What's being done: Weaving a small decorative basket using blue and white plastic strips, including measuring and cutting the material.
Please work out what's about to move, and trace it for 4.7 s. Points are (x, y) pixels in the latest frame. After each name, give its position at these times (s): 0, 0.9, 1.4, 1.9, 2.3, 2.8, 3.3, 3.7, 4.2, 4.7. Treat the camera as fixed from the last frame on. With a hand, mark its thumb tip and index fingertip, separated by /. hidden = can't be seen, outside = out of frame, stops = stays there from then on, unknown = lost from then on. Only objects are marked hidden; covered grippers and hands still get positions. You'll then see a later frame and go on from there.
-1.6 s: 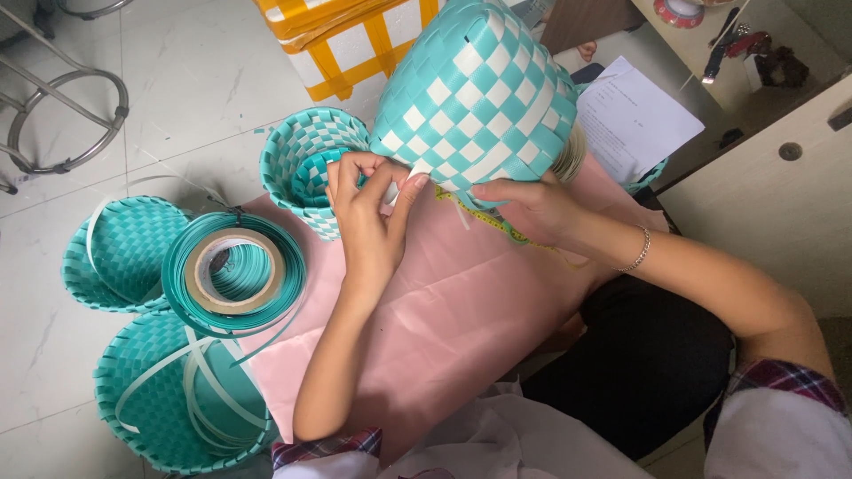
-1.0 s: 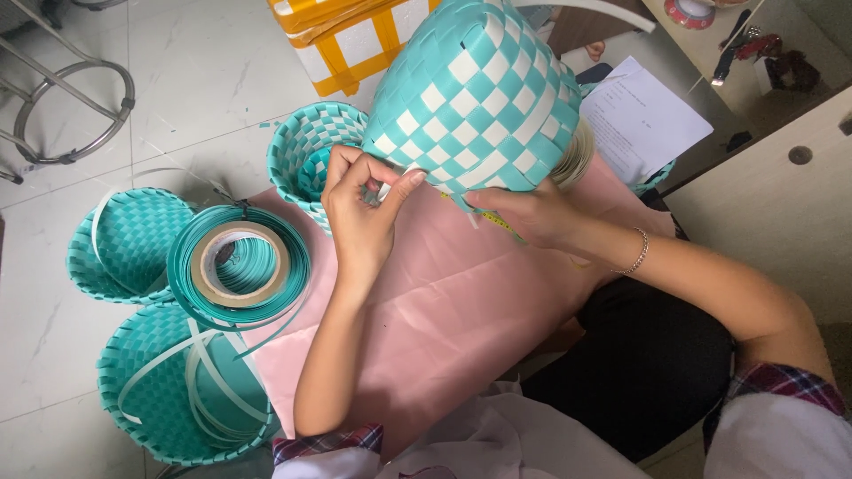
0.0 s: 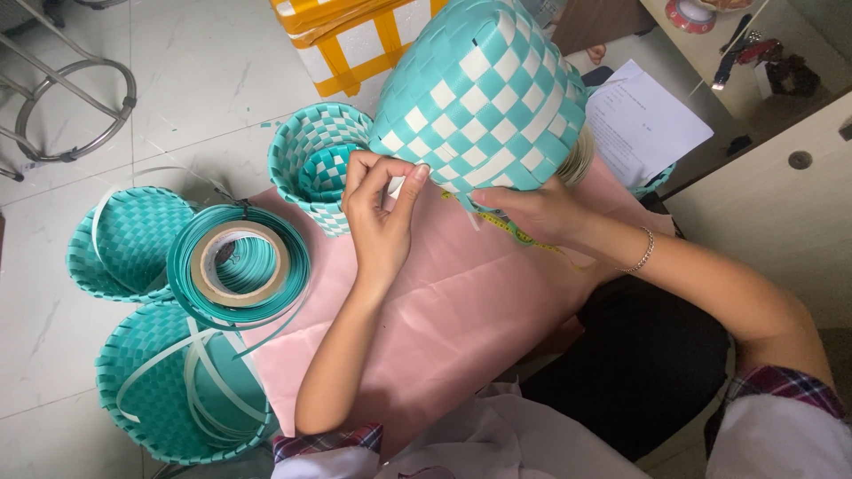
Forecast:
teal and white checkered woven basket: (479, 100) (469, 142) (468, 145) (458, 182) (452, 192) (470, 149) (491, 122) (496, 129) stops
white plastic strip: (415, 172) (422, 211) (422, 221) (431, 241) (428, 216) (430, 187) (436, 176) (436, 174) (439, 174) (557, 38)
left hand: (422, 165)/(419, 177) (414, 173)/(424, 163) (429, 188)/(437, 182) (435, 198)/(425, 201) (426, 192)/(421, 200) (425, 172)/(425, 173) (432, 167)/(427, 188) (432, 171)/(426, 191) (440, 170)/(430, 191) (451, 180)/(439, 186)
right hand: (478, 198)/(469, 147) (477, 206)/(465, 169) (473, 213)/(463, 172) (460, 213)/(452, 179) (466, 227)/(455, 180) (463, 205)/(469, 161) (461, 194)/(491, 184) (461, 200)/(491, 212) (462, 201)/(491, 215) (463, 196)/(487, 206)

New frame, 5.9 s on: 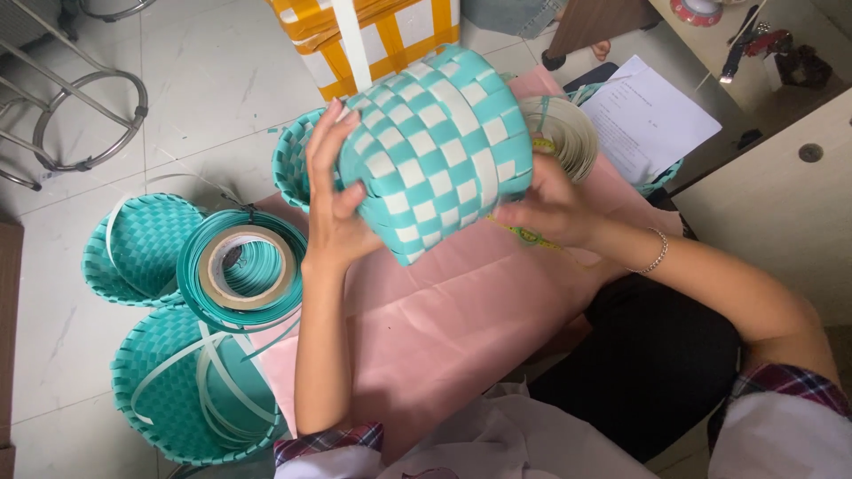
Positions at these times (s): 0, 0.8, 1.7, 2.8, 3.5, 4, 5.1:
teal and white checkered woven basket: (437, 149) (436, 129) (449, 211) (471, 164) (480, 168) (444, 196) (471, 167)
white plastic strip: (351, 43) (379, 128) (375, 219) (463, 172) (464, 160) (400, 89) (415, 163)
left hand: (436, 217)/(352, 191) (432, 248)/(420, 236) (388, 214)/(407, 203) (470, 266)/(480, 213) (472, 246)/(500, 227) (367, 184)/(368, 166) (405, 237)/(438, 239)
right hand: (499, 209)/(481, 176) (484, 210)/(501, 206) (475, 220)/(490, 222) (508, 141)/(510, 129) (511, 117)/(500, 126) (487, 192)/(459, 151) (492, 156)/(485, 115)

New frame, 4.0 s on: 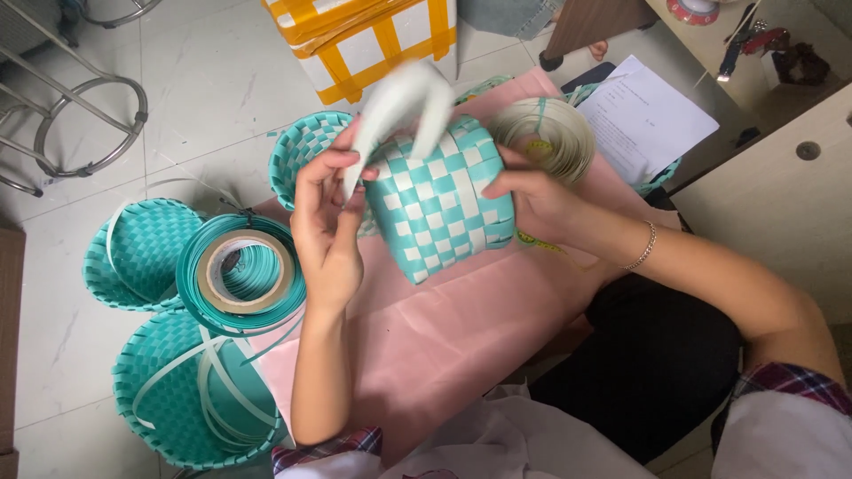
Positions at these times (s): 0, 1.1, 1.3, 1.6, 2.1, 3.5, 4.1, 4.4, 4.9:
teal and white checkered woven basket: (439, 198) (466, 169) (465, 192) (463, 182) (466, 209) (469, 207) (463, 211) stops
white plastic strip: (393, 93) (408, 166) (382, 119) (354, 121) (378, 150) (385, 129) (385, 128) (382, 125) (401, 145)
green-handled scissors: hidden hidden hidden hidden hidden hidden hidden (532, 229) (570, 229)
left hand: (361, 187)/(362, 169) (398, 239)/(432, 241) (402, 205)/(414, 204) (418, 187)/(418, 186) (426, 178)/(411, 196) (391, 185)/(381, 185) (390, 187)/(375, 186) (369, 186)/(361, 175) (360, 189)/(368, 178)
right hand: (482, 194)/(454, 154) (486, 158)/(480, 118) (469, 179)/(471, 140) (469, 192)/(467, 136) (457, 197)/(462, 164) (525, 231)/(529, 223) (523, 231)/(542, 228) (543, 224)/(557, 225) (583, 228)/(585, 225)

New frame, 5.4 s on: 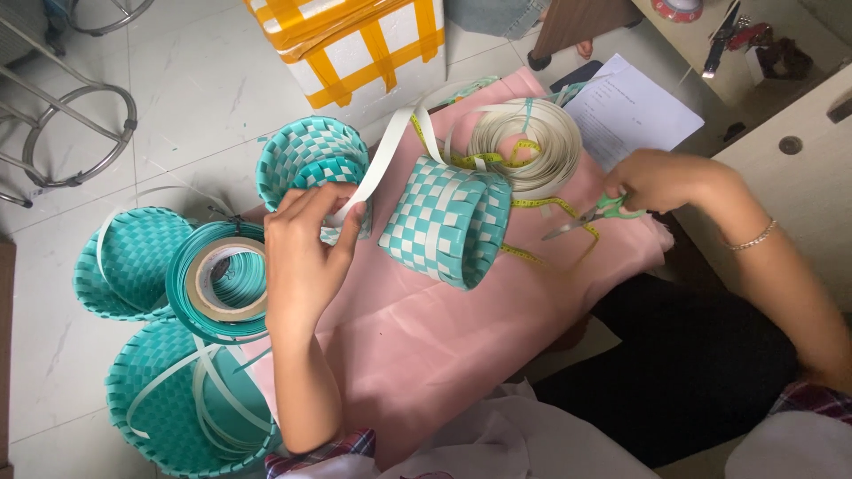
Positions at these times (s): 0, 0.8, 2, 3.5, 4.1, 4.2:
white plastic strip: (386, 149) (421, 158) (396, 147) (402, 156) stops
green-handled scissors: (595, 213) (499, 130) (493, 151) (451, 214) stops
left hand: (359, 204)/(362, 205) (447, 221)/(433, 227) (414, 196)/(402, 210) (428, 202)/(417, 221) stops
right hand: (630, 208)/(628, 204) (460, 176)/(462, 186) (465, 193)/(472, 217) (441, 238)/(498, 256) stops

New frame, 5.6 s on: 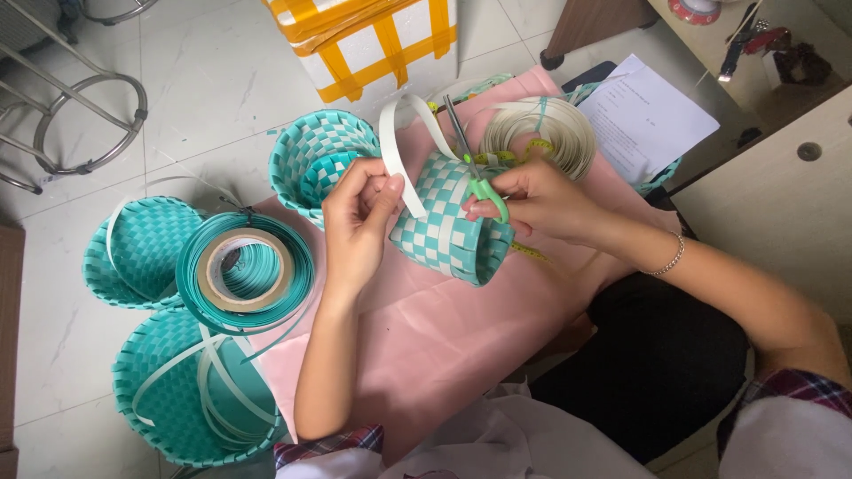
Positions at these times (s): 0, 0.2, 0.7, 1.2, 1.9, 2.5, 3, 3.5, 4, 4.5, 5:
white plastic strip: (390, 136) (407, 138) (411, 140) (409, 140) (404, 139) (417, 134) (412, 131) (393, 135) (410, 151) (379, 184) (338, 175)
green-handled scissors: (470, 162) (472, 174) (462, 177) (462, 172) (474, 162) (466, 168) (468, 168) (491, 141) (481, 159) (469, 214) (480, 204)
left hand: (397, 179)/(405, 185) (412, 178)/(408, 166) (411, 184)/(392, 138) (412, 182)/(390, 139) (404, 179)/(385, 135) (402, 193)/(412, 148) (400, 192)/(413, 146) (385, 178)/(408, 155) (416, 185)/(422, 201) (358, 207)/(394, 167) (323, 173)/(345, 161)
right hand: (475, 210)/(472, 211) (472, 204)/(474, 209) (482, 206)/(501, 205) (482, 199)/(509, 199) (492, 184)/(510, 190) (489, 190)/(507, 184) (493, 180)/(506, 180) (507, 176)/(520, 174) (500, 187)/(519, 184) (496, 223)/(518, 219) (484, 224)/(509, 218)

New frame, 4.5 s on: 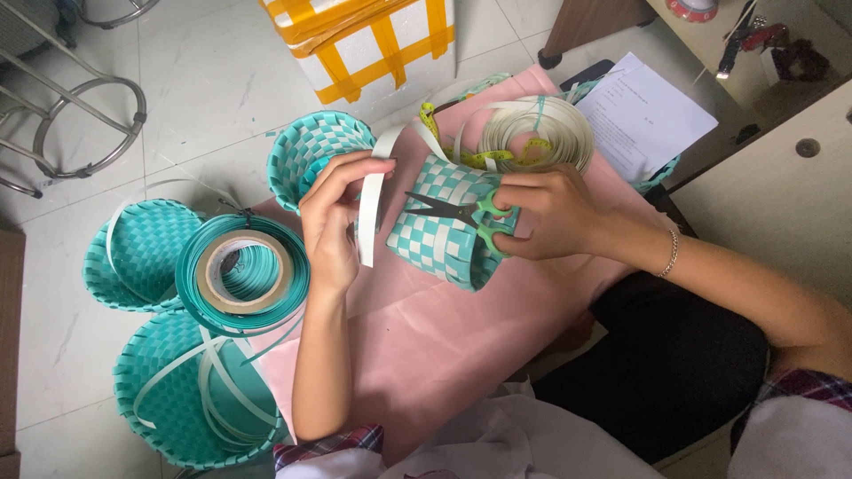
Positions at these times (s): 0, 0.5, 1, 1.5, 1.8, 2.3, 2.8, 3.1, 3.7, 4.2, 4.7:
teal and white checkered woven basket: (450, 225) (444, 229) (442, 240) (449, 252) (456, 256) (456, 259) (456, 259) (456, 259) (456, 259) (453, 256) (447, 251)
white plastic strip: (374, 184) (333, 175) (292, 180) (311, 190) (311, 192) (323, 197) (310, 196) (305, 192) (303, 196) (307, 200) (315, 186)
green-handled scissors: (466, 213) (477, 203) (453, 215) (446, 232) (444, 234) (443, 238) (442, 233) (452, 224) (446, 239) (445, 230) (451, 223)
left hand: (354, 207)/(389, 166) (317, 174)/(340, 161) (304, 180)/(328, 172) (329, 192)/(346, 188) (330, 196)/(342, 194) (339, 200)/(349, 198) (328, 199)/(340, 199) (321, 200)/(335, 198) (320, 200)/(332, 197) (323, 198)/(341, 191) (337, 196)/(354, 181)
right hand: (493, 221)/(514, 217) (480, 223)/(506, 216) (475, 230)/(492, 223) (471, 245)/(490, 240) (471, 245)/(489, 242) (463, 251)/(486, 252) (464, 243)/(482, 247) (467, 245)/(492, 242) (463, 254)/(486, 256) (469, 242)/(483, 244) (463, 246)/(484, 243)

